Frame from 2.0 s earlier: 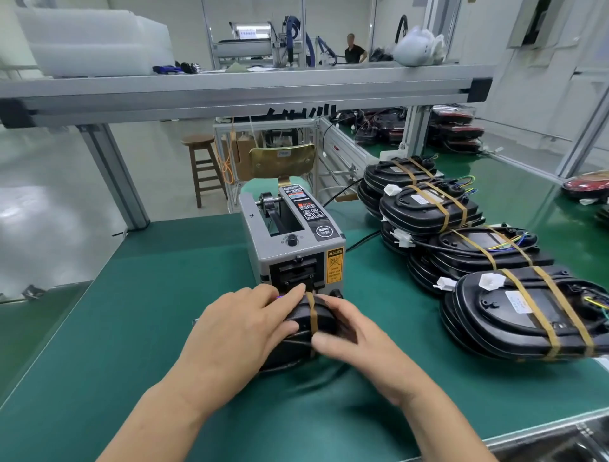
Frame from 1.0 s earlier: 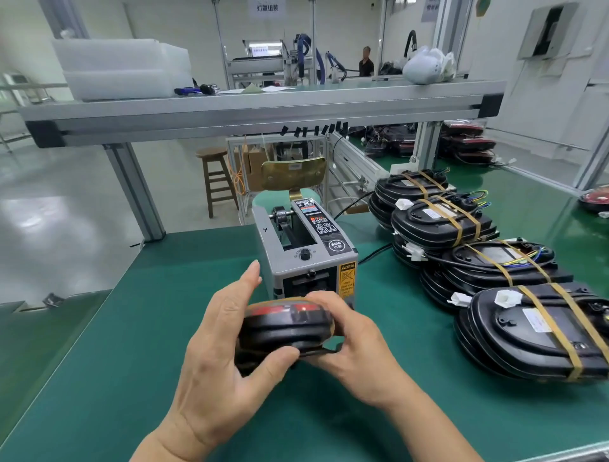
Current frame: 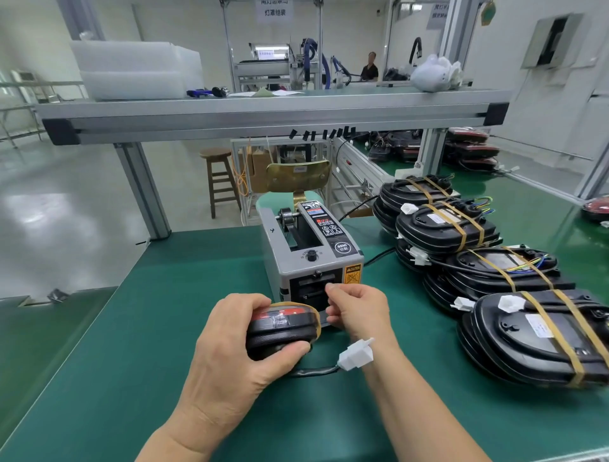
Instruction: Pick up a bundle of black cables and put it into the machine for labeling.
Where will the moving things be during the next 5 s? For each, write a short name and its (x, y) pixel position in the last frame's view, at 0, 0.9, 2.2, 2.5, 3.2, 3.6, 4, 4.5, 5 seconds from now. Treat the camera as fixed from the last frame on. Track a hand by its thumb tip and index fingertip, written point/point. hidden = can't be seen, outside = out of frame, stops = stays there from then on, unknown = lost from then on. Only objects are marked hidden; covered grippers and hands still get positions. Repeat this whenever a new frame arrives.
black oval lamp unit with cable and rubber bands: (282, 331) (289, 334) (301, 333) (303, 333) (301, 333) (300, 331) (299, 331) (296, 329) (272, 337)
left hand: (307, 348)/(277, 311) (292, 346)/(284, 304) (309, 341)/(301, 315) (313, 344)/(304, 316) (310, 342)/(308, 310) (310, 343)/(309, 310) (311, 348)/(308, 319) (301, 342)/(289, 311) (247, 336)/(231, 296)
right hand: (326, 288)/(326, 295) (347, 270)/(357, 277) (319, 307)/(314, 308) (317, 311)/(312, 318) (316, 313)/(316, 320) (324, 295)/(331, 305) (316, 305)/(327, 296) (323, 302)/(317, 298) (296, 354)/(295, 303)

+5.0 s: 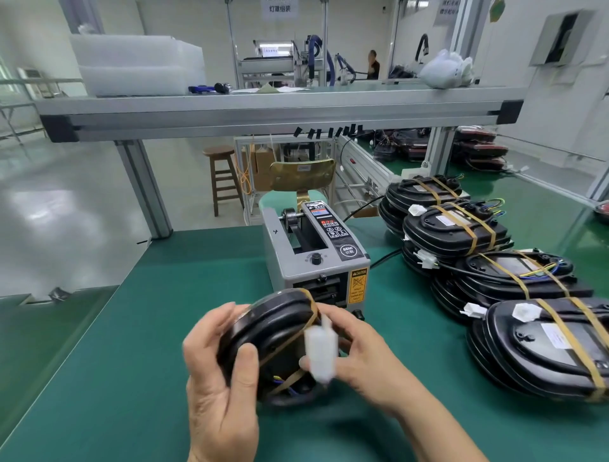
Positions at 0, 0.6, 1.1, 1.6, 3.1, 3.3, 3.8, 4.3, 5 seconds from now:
black oval lamp unit with cable and rubber bands: (274, 345) (295, 344) (298, 353) (279, 360) stops
left hand: (247, 345)/(231, 303) (282, 355)/(270, 319) (277, 373)/(271, 334) (257, 380)/(250, 340) (287, 365)/(271, 341) (286, 367)/(272, 340) (289, 366)/(278, 343) (286, 367)/(278, 342) (287, 372)/(260, 340)
right hand: (299, 363)/(299, 308) (310, 350)/(300, 295) (334, 295)/(333, 296) (324, 291)/(325, 297) (287, 337)/(280, 352) (286, 338)/(279, 352) (285, 339)/(280, 354) (289, 339)/(287, 353) (293, 319)/(307, 307)

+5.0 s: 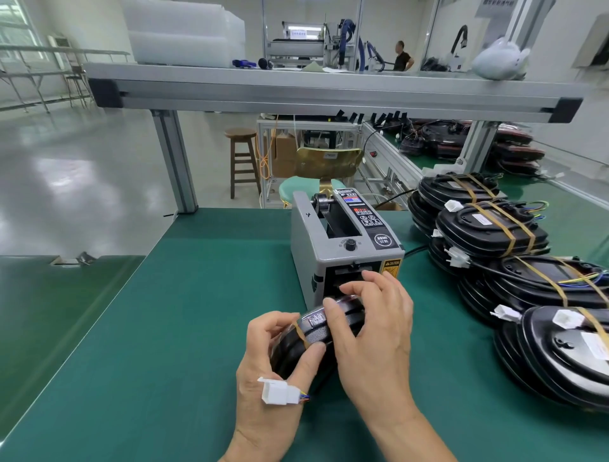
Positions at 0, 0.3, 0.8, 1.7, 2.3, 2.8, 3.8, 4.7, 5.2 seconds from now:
black oval lamp unit with cable and rubber bands: (316, 338) (315, 337) (319, 333) (328, 322) (338, 320) (336, 321) (314, 325) (314, 326) (327, 324)
left hand: (324, 352)/(298, 318) (323, 351)/(294, 316) (326, 360)/(297, 313) (304, 299)/(291, 276) (342, 332)/(332, 291) (333, 326)/(326, 294) (307, 330)/(302, 300) (311, 333)/(289, 291) (316, 320)/(335, 290)
right hand: (327, 302)/(341, 291) (307, 315)/(330, 287) (302, 321)/(336, 275) (334, 323)/(352, 285) (384, 281)/(380, 281) (382, 291)/(376, 285) (356, 278)/(359, 282) (363, 305)/(362, 306) (368, 297)/(368, 298)

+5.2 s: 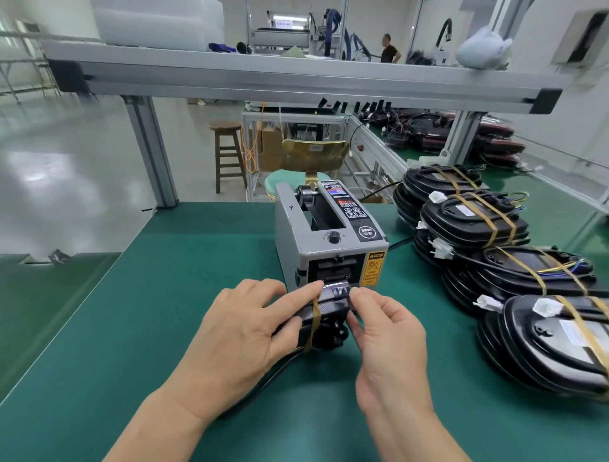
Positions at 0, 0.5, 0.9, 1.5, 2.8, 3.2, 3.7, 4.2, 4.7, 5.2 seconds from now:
black oval lamp unit with cable and rubber bands: (309, 319) (313, 316) (312, 315) (312, 314) (314, 313) (313, 314) (305, 316) (277, 313) (210, 265) (186, 252)
left hand: (298, 315)/(318, 284) (318, 322)/(315, 293) (317, 322)/(322, 290) (313, 326)/(320, 291) (316, 319)/(329, 292) (317, 322)/(330, 296) (313, 339)/(302, 277) (281, 320)/(285, 274) (160, 291)/(162, 316) (171, 269)/(179, 273)
right hand: (351, 291)/(352, 292) (343, 288)/(345, 288) (342, 289)/(341, 292) (335, 287)/(333, 291) (340, 286)/(341, 291) (352, 269)/(358, 278) (327, 272)/(334, 282) (310, 331)/(316, 294) (226, 282)/(260, 268) (198, 258)/(214, 267)

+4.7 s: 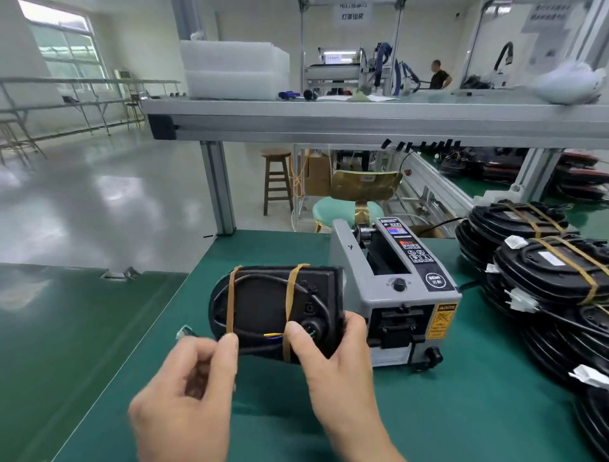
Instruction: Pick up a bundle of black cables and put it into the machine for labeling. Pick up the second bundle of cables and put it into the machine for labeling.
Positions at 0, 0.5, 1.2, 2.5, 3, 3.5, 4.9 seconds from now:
black oval lamp unit with cable and rubber bands: (278, 312) (256, 294) (230, 252) hidden (227, 249) stops
black oval lamp unit with cable and rubber bands: outside outside outside outside outside outside (454, 374)
left hand: (231, 336)/(229, 360) (231, 302)/(236, 305) (221, 241)/(212, 247) unknown
right hand: (289, 328)/(321, 313) (257, 294)/(270, 302) (264, 315)/(262, 306) (276, 298)/(266, 313) (444, 243)/(438, 245) outside (447, 383)/(440, 276)

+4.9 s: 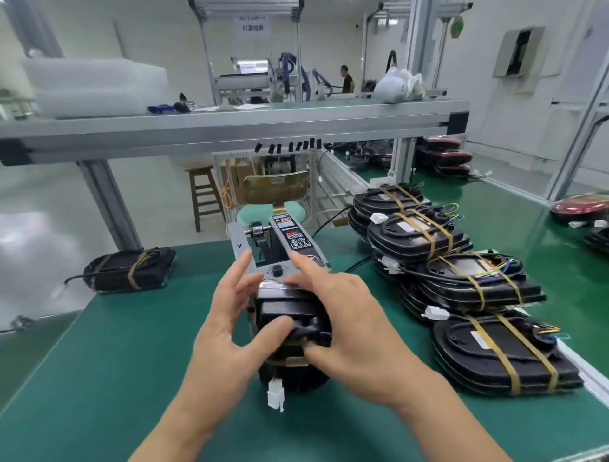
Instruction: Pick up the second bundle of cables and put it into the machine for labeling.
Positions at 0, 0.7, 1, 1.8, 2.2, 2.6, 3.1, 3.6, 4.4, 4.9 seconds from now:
black oval lamp unit with cable and rubber bands: (293, 333) (221, 343) (179, 360) (178, 373) (182, 368) (183, 374) (190, 370) (193, 369) (189, 367) (188, 362)
left hand: (288, 330)/(256, 256) (227, 324)/(215, 287) (180, 330)/(168, 301) (191, 337)/(174, 310) (213, 336)/(197, 306) (234, 330)/(220, 308) (234, 332)/(223, 309) (233, 328)/(225, 311) (228, 335)/(222, 310) (227, 330)/(184, 293)
right hand: (307, 344)/(289, 256) (328, 299)/(323, 297) (306, 309)/(302, 310) (288, 304)/(290, 309) (292, 285)/(288, 296) (233, 304)/(228, 313) (234, 310)/(226, 313) (235, 310)/(227, 315) (228, 296)/(260, 296) (214, 304)/(264, 277)

